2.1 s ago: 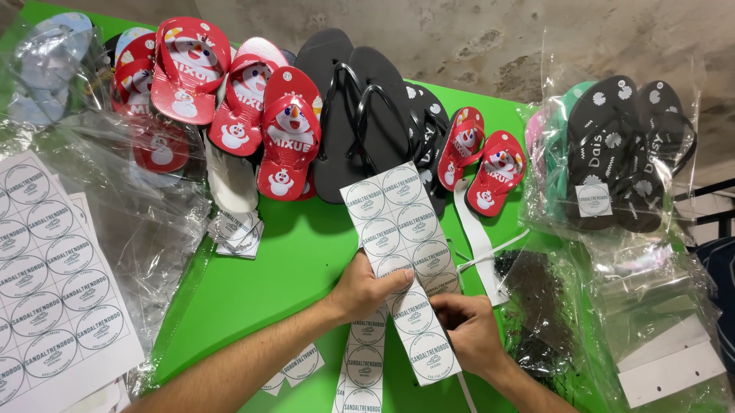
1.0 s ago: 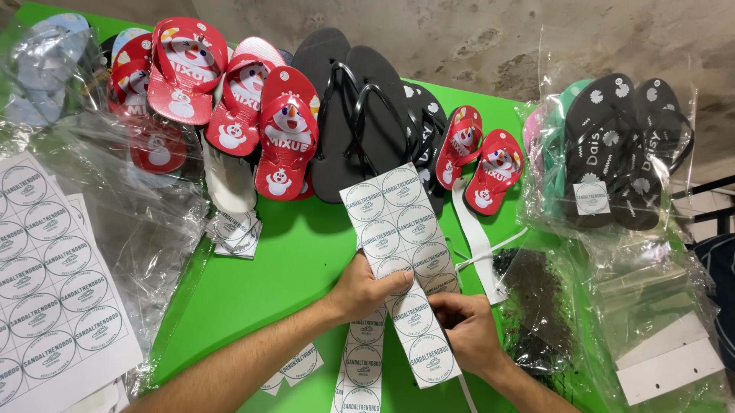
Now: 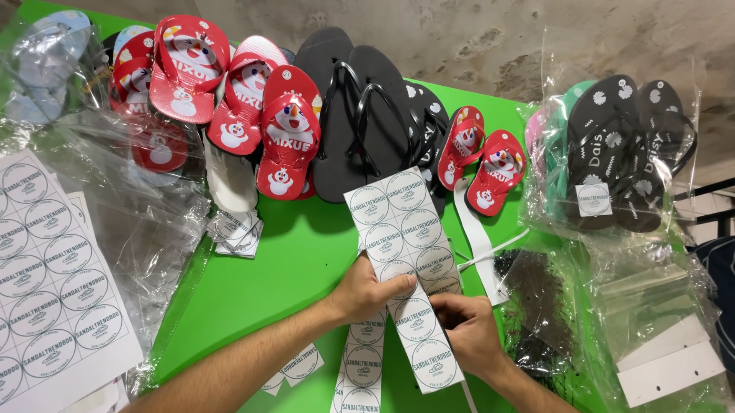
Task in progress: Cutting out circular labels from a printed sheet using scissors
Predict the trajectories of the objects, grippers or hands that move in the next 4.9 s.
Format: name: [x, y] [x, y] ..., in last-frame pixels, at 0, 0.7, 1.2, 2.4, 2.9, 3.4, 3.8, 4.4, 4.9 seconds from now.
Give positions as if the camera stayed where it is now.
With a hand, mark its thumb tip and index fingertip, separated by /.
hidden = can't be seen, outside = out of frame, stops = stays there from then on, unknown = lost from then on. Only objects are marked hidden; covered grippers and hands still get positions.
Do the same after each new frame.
left hand: [415, 279]/[418, 270] [414, 282]/[418, 275] [411, 275]/[412, 276] [414, 278]/[419, 269] [413, 278]/[419, 265] [413, 280]/[419, 263] [414, 282]/[416, 278] [414, 283]/[408, 286] [415, 287]/[406, 294]

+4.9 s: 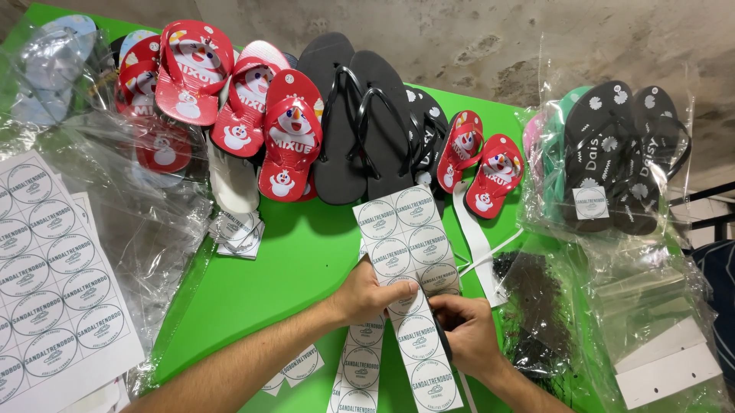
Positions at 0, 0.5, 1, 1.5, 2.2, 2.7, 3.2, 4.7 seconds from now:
left hand: [414, 288]/[405, 295] [415, 287]/[412, 286] [408, 275]/[413, 270] [410, 277]/[415, 272] [413, 278]/[417, 277] [413, 278]/[412, 285] [414, 282]/[393, 296] [411, 275]/[413, 273]

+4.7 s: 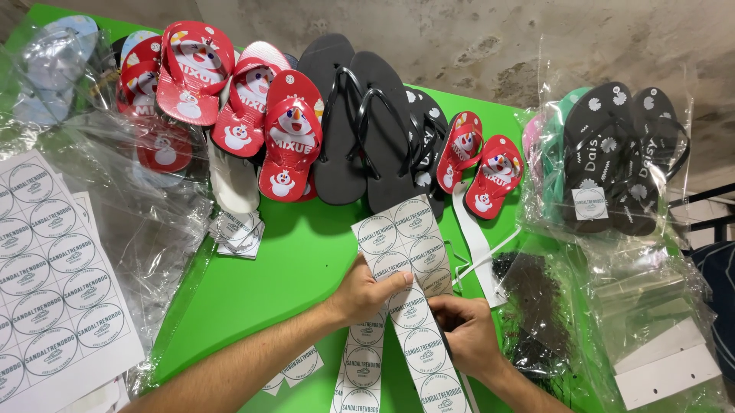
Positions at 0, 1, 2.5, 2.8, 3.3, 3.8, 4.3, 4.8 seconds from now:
left hand: [411, 275]/[413, 273] [413, 277]/[409, 285] [409, 273]/[413, 274] [409, 275]/[411, 276] [410, 277]/[411, 280] [411, 278]/[394, 291] [411, 279]/[393, 292] [412, 279]/[385, 292]

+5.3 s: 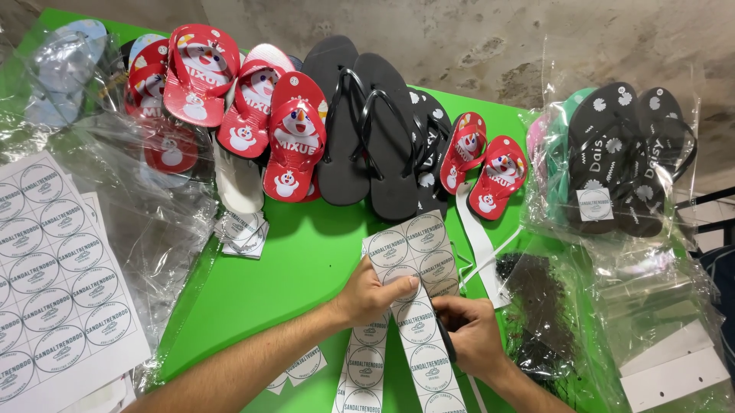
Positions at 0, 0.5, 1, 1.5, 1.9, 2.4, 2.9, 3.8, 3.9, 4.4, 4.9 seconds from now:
left hand: [417, 280]/[396, 293] [411, 275]/[406, 284] [413, 277]/[400, 292] [416, 278]/[409, 289] [414, 279]/[409, 289] [415, 280]/[409, 291] [417, 281]/[407, 292] [413, 273]/[408, 281] [413, 274]/[405, 282] [413, 275]/[412, 282] [415, 277]/[403, 287]

